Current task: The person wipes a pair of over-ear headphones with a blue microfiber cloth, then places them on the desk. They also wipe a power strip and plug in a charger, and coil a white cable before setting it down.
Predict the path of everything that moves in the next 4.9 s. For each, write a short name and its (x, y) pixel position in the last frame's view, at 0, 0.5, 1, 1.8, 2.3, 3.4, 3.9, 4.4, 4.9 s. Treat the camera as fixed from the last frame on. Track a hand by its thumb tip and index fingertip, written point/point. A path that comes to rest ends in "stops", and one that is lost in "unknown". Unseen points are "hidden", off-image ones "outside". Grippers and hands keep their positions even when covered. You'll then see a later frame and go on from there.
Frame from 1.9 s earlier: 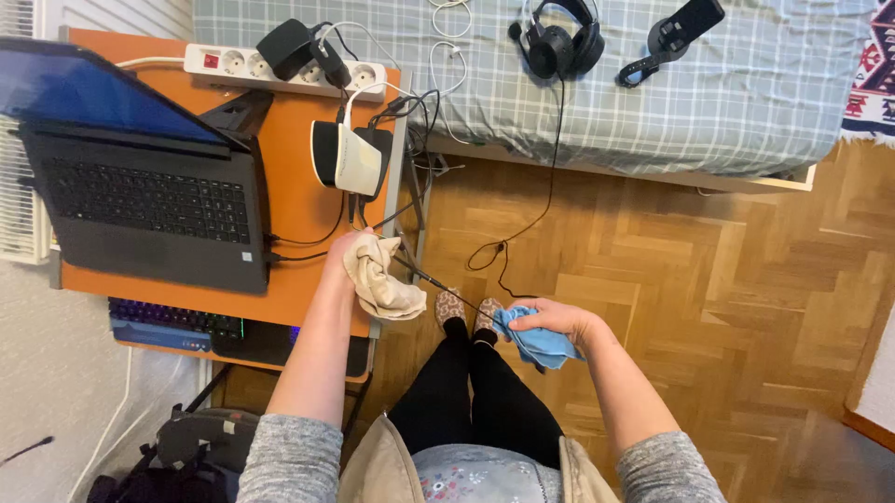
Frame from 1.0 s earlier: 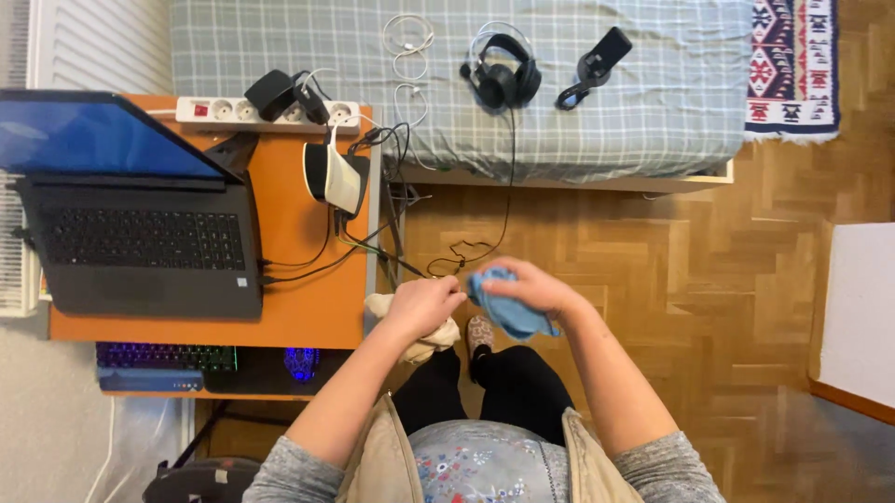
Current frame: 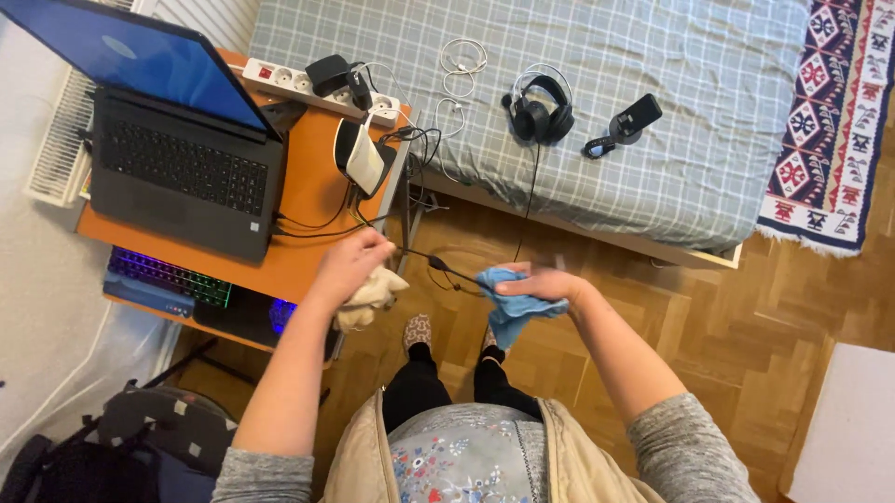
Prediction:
blue microfiber cloth: (515, 303) (637, 291) (613, 270) (571, 248) (638, 251) (583, 214) (542, 260) (508, 212) (570, 216)
beige cloth: (368, 298) (336, 308) (398, 324) (473, 296) (370, 290) (511, 311) (520, 301) (483, 278) (381, 140)
black headphone cable: (447, 270) (482, 265) (503, 288) (515, 240) (498, 237) (567, 236) (540, 229) (523, 217) (455, 170)
left hand: (395, 253)/(394, 256) (337, 254)/(339, 257) (414, 282)/(412, 283) (499, 248)/(496, 254) (341, 228)/(349, 241) (527, 255)/(529, 265) (551, 263)/(553, 263) (522, 238)/(516, 247) (354, 102)/(364, 103)
right hand: (489, 294)/(483, 282) (615, 281)/(607, 271) (587, 267)/(590, 261) (532, 239)/(542, 236) (608, 255)/(607, 245) (618, 183)/(607, 184) (536, 221)/(525, 238) (512, 187)/(508, 198) (581, 198)/(579, 199)

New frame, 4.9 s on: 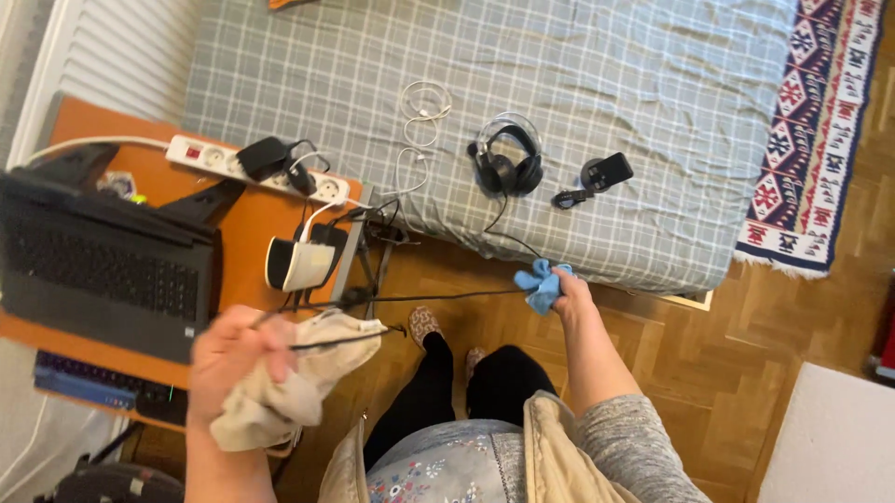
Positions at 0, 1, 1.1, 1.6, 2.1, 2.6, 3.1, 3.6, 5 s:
black over-ear headphones: (508, 161) (508, 161) (506, 157) (505, 160) (454, 207) (420, 312) (407, 305) (433, 310) (438, 328)
blue microfiber cloth: (540, 285) (503, 150) (492, 158) (487, 179) (483, 256) (480, 377) (417, 448) (438, 309) (476, 319)
beige cloth: (291, 380) (442, 275) (438, 281) (445, 284) (421, 288) (396, 451) (417, 441) (407, 454) outside
black headphone cable: (406, 298) (465, 158) (462, 156) (462, 156) hidden hidden hidden hidden hidden
left hand: (256, 333)/(267, 337) (460, 236)/(449, 248) (447, 242)/(452, 248) (430, 247)/(434, 243) (414, 232)/(418, 224) (409, 388)/(417, 350) (420, 374)/(419, 318) (471, 429)/(461, 363) (497, 484)/(486, 446)
right hand: (550, 268)/(549, 266) (494, 161)/(515, 139) (484, 175)/(507, 144) (487, 181)/(498, 155) (485, 273)/(468, 224) (481, 388)/(454, 355) (431, 488)/(401, 435) (417, 308)/(398, 278) (486, 338)/(437, 299)

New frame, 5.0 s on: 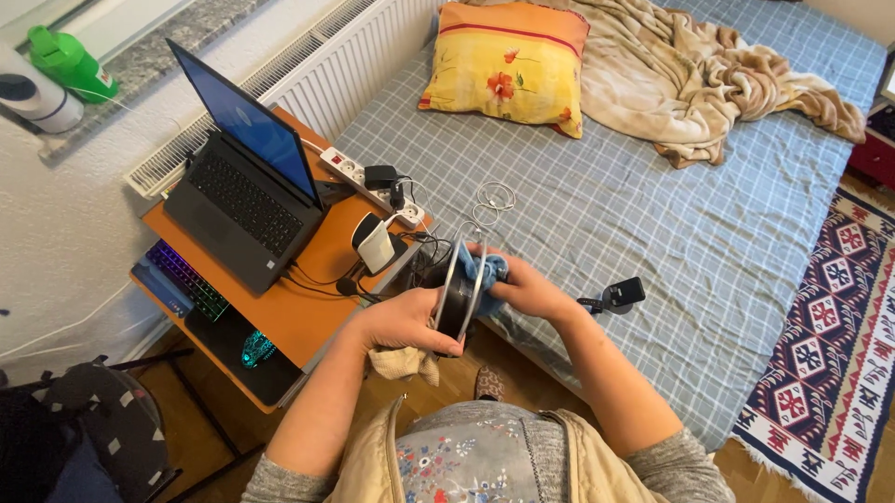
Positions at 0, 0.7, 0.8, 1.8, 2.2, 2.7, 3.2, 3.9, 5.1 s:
black over-ear headphones: (454, 291) (464, 302) (466, 300) (460, 287) (464, 274) (459, 274) (467, 286) (444, 272) (444, 284)
blue microfiber cloth: (485, 274) (484, 287) (489, 278) (473, 278) (518, 298) (490, 296) (490, 349) (495, 291) (453, 289)
beige cloth: (404, 362) (414, 367) (416, 367) (422, 335) (423, 322) (394, 320) (399, 332) (394, 316) (387, 327)
left hand: (461, 361)/(463, 335) (469, 356)/(470, 323) (470, 357)/(468, 326) (463, 286)/(458, 280) (456, 274)/(456, 268) (430, 294)/(450, 262) (445, 306)/(463, 284) (433, 286)/(442, 264) (421, 289)/(435, 262)
right hand: (487, 291)/(466, 249) (487, 322)/(461, 271) (490, 299)/(463, 258) (474, 311)/(453, 311) (528, 296)/(522, 284) (485, 314)/(481, 310) (446, 331)/(453, 330) (508, 270)/(507, 257) (455, 272)/(449, 263)

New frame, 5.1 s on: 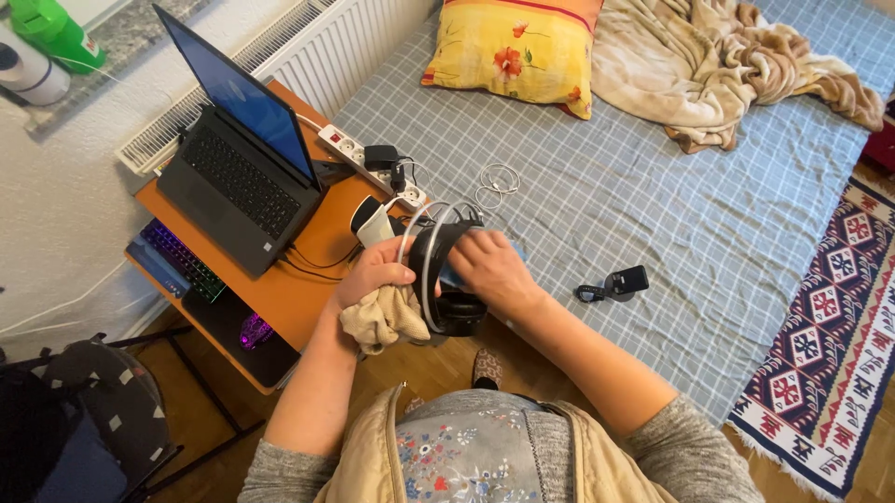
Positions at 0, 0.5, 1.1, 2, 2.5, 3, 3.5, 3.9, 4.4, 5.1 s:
black over-ear headphones: (445, 274) (446, 262) (458, 276) (483, 277) (481, 292) (483, 286) (483, 280) (479, 280) (475, 287) (470, 264)
blue microfiber cloth: (453, 277) (488, 267) (493, 226) (523, 240) (509, 272) (513, 272) (518, 257) (513, 253) (507, 264) (493, 266)
beige cloth: (385, 317) (379, 313) (390, 338) (434, 344) (442, 356) (446, 355) (440, 350) (433, 346) (419, 304) (447, 329)
left hand: (420, 278)/(435, 250) (417, 271)/(435, 238) (445, 317)/(472, 268) (495, 337)/(481, 289) (503, 352)/(483, 309) (502, 349)/(481, 304) (497, 345)/(474, 302) (482, 329)/(476, 298) (472, 325)/(488, 293) (487, 272)/(464, 291)
right hand: (456, 259)/(449, 250) (488, 275)/(500, 253) (471, 245)/(474, 226) (533, 210)/(531, 244) (489, 270)/(490, 248) (489, 272)/(495, 253) (505, 240)/(506, 242) (502, 211)/(499, 240) (480, 260)/(498, 233) (481, 258)/(494, 241)

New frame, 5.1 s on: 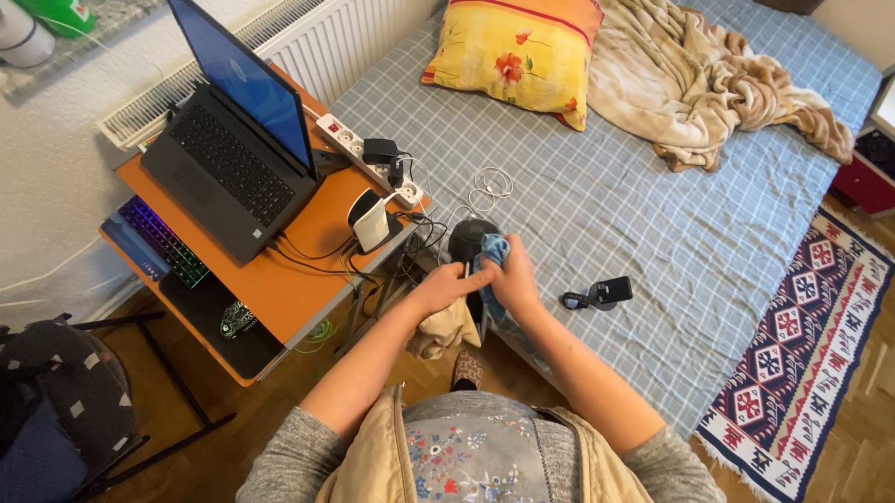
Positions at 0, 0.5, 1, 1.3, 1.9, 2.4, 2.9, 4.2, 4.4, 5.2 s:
black over-ear headphones: (473, 265) (471, 273) (475, 300) (478, 301) (478, 300) (483, 285) (480, 276) (486, 289) (485, 280) (499, 253)
blue microfiber cloth: (494, 268) (536, 240) (471, 266) (483, 254) (495, 262) (519, 237) (511, 236) (489, 238) (524, 232) (497, 289)
beige cloth: (446, 328) (420, 334) (412, 338) (410, 339) (412, 335) (408, 339) (427, 342) (421, 337) (416, 339) (421, 328)
left hand: (491, 274)/(464, 291) (483, 320)/(460, 299) (477, 320)/(441, 318) (472, 323)/(456, 303) (467, 315)/(460, 288) (453, 307)/(451, 283) (468, 313)/(462, 279) (466, 306)/(462, 280) (464, 309)/(465, 277) (471, 292)/(471, 258)
right hand: (482, 260)/(496, 244) (541, 224)/(555, 221) (463, 275)/(460, 234) (483, 252)/(491, 223) (496, 299)/(476, 240) (518, 238)/(516, 230) (499, 231)/(501, 208) (484, 230)/(490, 226) (517, 212)/(520, 214) (546, 240)/(497, 245)

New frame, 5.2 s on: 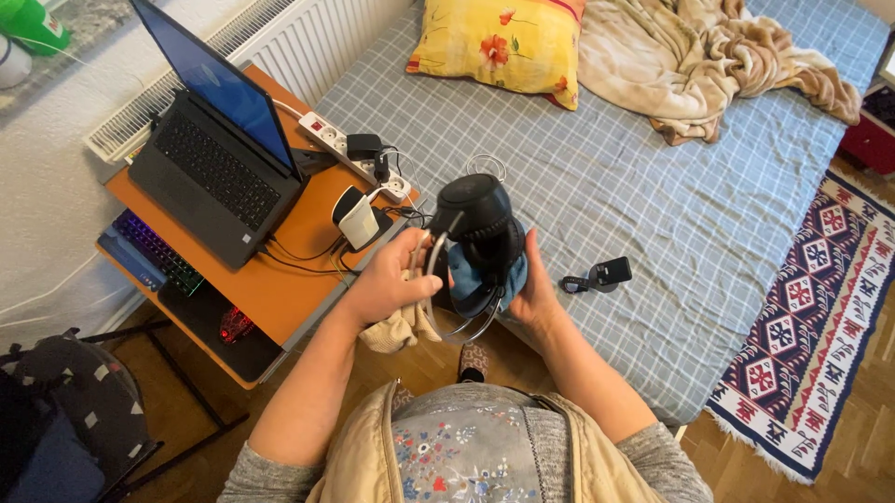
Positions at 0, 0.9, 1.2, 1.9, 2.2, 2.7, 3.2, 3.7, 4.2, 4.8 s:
black over-ear headphones: (475, 245) (444, 243) (436, 225) (420, 233) (420, 235) (422, 234) (414, 236) (401, 231) (408, 236) (426, 250)
blue microfiber cloth: (482, 279) (484, 297) (487, 287) (463, 273) (476, 287) (475, 245) (464, 261) (467, 251) (470, 266) (495, 260)
beige cloth: (400, 326) (435, 336) (422, 298) (404, 293) (407, 296) (413, 293) (413, 306) (403, 287) (400, 293) (413, 315)
left hand: (448, 286)/(449, 252) (475, 304)/(470, 246) (435, 220)/(459, 217) (395, 209)/(436, 209) (406, 223)/(437, 213) (398, 213)/(430, 203) (448, 224)/(464, 221) (378, 214)/(403, 212) (370, 216)/(395, 209) (443, 273)/(441, 240)
right hand: (529, 227)/(480, 235) (491, 251)/(468, 261) (503, 248)/(482, 261) (461, 309)/(460, 264) (456, 271)/(462, 285) (450, 288)/(463, 233) (441, 283)/(454, 245) (465, 268)/(473, 209) (470, 236)/(455, 256) (481, 217)/(474, 238)

